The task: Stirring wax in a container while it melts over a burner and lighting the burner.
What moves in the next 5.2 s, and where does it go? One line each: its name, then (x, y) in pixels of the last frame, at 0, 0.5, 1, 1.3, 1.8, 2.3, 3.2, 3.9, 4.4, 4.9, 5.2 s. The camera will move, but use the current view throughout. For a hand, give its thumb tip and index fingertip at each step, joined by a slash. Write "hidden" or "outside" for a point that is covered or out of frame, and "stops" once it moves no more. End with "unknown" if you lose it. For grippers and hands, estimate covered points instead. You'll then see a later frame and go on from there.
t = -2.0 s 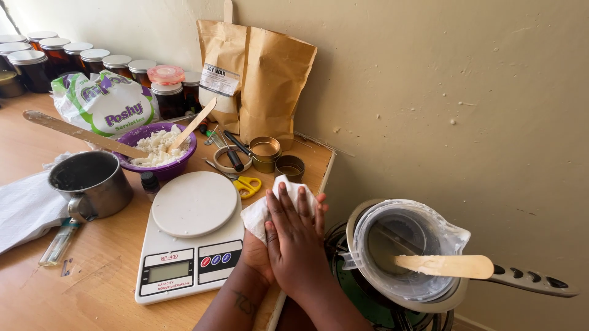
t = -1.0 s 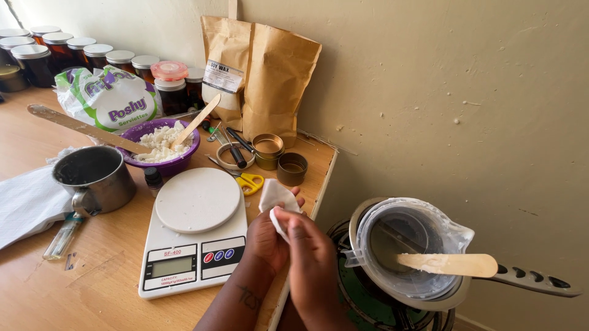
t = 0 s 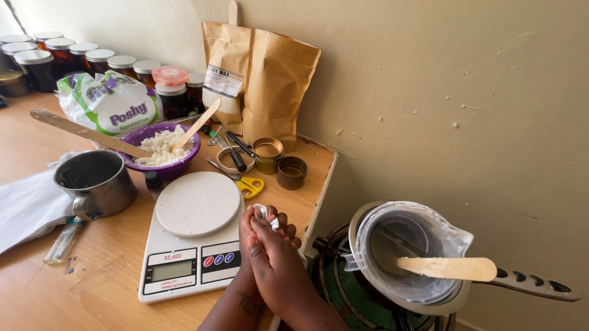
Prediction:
white paper napkin: (265, 216) (279, 208) (264, 204) (254, 202) (89, 230) (70, 231) (74, 185) (74, 206) stops
white digital kitchen scale: (195, 236) (195, 236) (195, 236) (195, 236) (187, 243) (160, 254) (138, 241) stops
left hand: (252, 207)/(270, 221) (263, 205)/(275, 207) (255, 197)/(279, 197) (254, 195)/(278, 207) (65, 214)/(35, 234) (59, 204)/(5, 204) (68, 185)/(61, 185) (256, 209)/(262, 197) (341, 234)/(350, 225) (352, 238)/(360, 232) (349, 236)/(358, 231)
right hand: (250, 240)/(249, 218) (268, 224)/(253, 219) (274, 184)/(273, 171) (269, 199)/(272, 197) (219, 259)/(234, 234) (197, 288)/(205, 267) (180, 292)/(182, 252) (372, 328)/(362, 268) (575, 296)/outside (528, 273)/(515, 265) (532, 275)/(521, 268)

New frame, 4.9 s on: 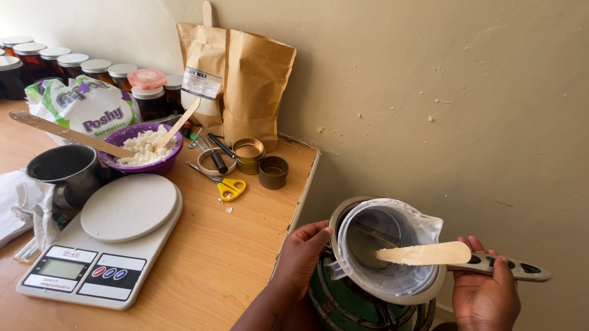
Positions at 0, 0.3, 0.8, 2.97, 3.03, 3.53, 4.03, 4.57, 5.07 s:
white paper napkin: (35, 210) (35, 210) (35, 210) (39, 207) (43, 204) (59, 238) stops
steel saucepan with long handle: (387, 253) (387, 255) (381, 248) (226, 221) stops
clear plastic measuring jug: (385, 246) (383, 248) (377, 243) (196, 215) stops
wax-coated wooden stirring stick: (423, 254) (423, 262) (388, 293) (207, 260) stops
clear lighter with teal top: (29, 251) (29, 251) (29, 251) hidden hidden (12, 221) (362, 277) (343, 251) (334, 242)
left hand: (328, 233)/(337, 227) (326, 231)/(335, 226) (311, 221)/(323, 218) (51, 245)/(50, 245) (40, 248)/(45, 235) (34, 227)/(19, 243) (386, 299)/(379, 273) (345, 263)/(341, 275) (338, 254)/(336, 265)
right hand: (504, 261)/(493, 254) (507, 263)/(497, 256) (509, 252)/(498, 246) (329, 239)/(299, 251) (332, 242)/(300, 253) (390, 267)/(362, 276) (431, 282)/(423, 288) (417, 309)/(413, 277) (390, 298)/(400, 292)

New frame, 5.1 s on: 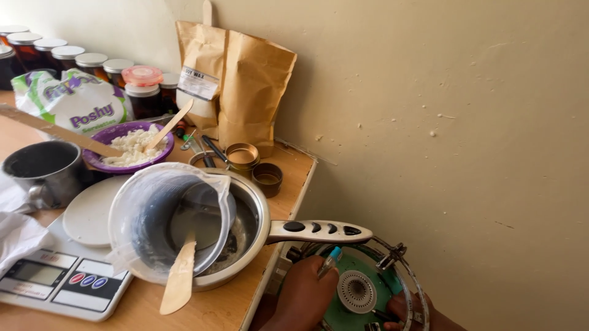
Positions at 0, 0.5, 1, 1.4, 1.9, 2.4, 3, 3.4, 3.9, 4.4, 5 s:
clear lighter with teal top: (329, 263) (332, 270) (346, 275) (352, 278) (344, 271) (342, 274) (340, 272) (348, 271) (377, 284) (381, 298) (429, 289)
left hand: (333, 276)/(329, 288) (336, 279)/(334, 292) (353, 293)/(346, 291) (351, 290)/(348, 285) (347, 282)/(343, 279) (343, 282)/(338, 280) (342, 281)/(338, 280) (351, 280)/(349, 284) (357, 286)/(359, 316) (334, 271)/(342, 280) (332, 263)/(341, 274)
right hand: (385, 321)/(397, 315) (385, 330)/(394, 319) (445, 291)/(447, 280) (453, 301)/(442, 302) (403, 328)/(399, 319) (402, 321)/(402, 320) (405, 329)/(405, 314) (453, 305)/(445, 296) (379, 276)/(361, 273) (368, 282)/(382, 315) (444, 272)/(418, 302)

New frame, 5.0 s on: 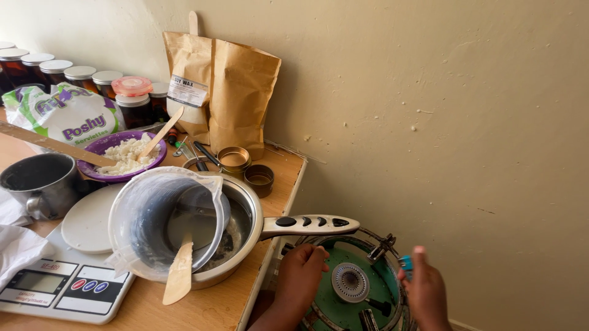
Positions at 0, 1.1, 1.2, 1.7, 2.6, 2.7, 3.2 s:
steel saucepan with long handle: (204, 230) (204, 230) (204, 230) (205, 233) (236, 241) (247, 243) (329, 242)
clear plastic measuring jug: (168, 223) (168, 223) (168, 223) (168, 226) (209, 230) (221, 230) (304, 223)
wax-coated wooden stirring stick: (180, 271) (180, 271) (180, 271) (163, 277) (179, 283) (191, 279) (289, 266)
clear lighter with teal top: (407, 267) (242, 330) (174, 316) (161, 307) stops
left hand: (318, 249)/(328, 259) (234, 321)/(236, 326) (180, 308)/(182, 314) (144, 275)/(147, 271) (157, 286)/(172, 242) (161, 284)/(182, 243) (248, 266)/(268, 235)
right hand: (421, 251)/(400, 281) (378, 278)/(356, 275) (373, 281)/(354, 278) (355, 237)/(348, 234) (371, 250)/(351, 236) (383, 253)/(362, 238) (465, 267)/(440, 251)

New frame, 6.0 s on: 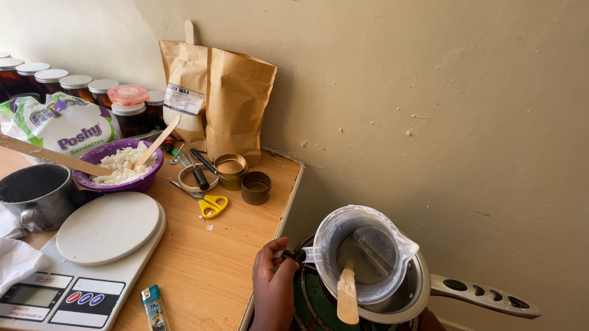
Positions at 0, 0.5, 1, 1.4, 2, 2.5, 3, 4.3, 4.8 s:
wax-coated wooden stirring stick: (347, 293) (347, 293) (347, 293) (366, 257) (384, 244) (381, 246) (393, 248) (380, 242) (374, 258)
left hand: (291, 264)/(288, 242) (304, 275)/(308, 254) (302, 263)/(307, 247) (312, 276)/(317, 258) (327, 267)/(323, 266) (328, 271)/(330, 245) stops

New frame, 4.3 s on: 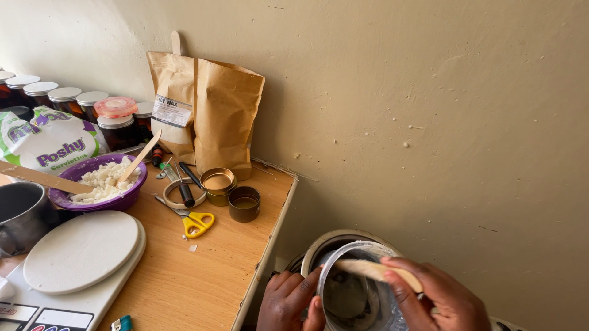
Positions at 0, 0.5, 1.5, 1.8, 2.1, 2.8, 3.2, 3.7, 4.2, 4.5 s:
wax-coated wooden stirring stick: (377, 272) (372, 289) (373, 289) (366, 291) (366, 284) (364, 286) (369, 289) (381, 273) (371, 271) (368, 274)
left hand: (320, 299)/(323, 269) (321, 298)/(323, 268) (321, 296)/(322, 267) (321, 296)/(322, 267) (321, 296)/(322, 266) (320, 296)/(322, 266) (323, 296)/(323, 266) (321, 293)/(325, 262) (322, 287)/(324, 259) (323, 288)/(324, 260)
right hand: (391, 285)/(389, 266) (381, 293)/(377, 280) (383, 291)/(380, 279) (374, 298)/(371, 281) (375, 293)/(373, 276) (371, 294)/(368, 279) (374, 290)/(372, 280) (378, 277)/(377, 266) (383, 275)/(380, 263) (378, 283)/(373, 268)

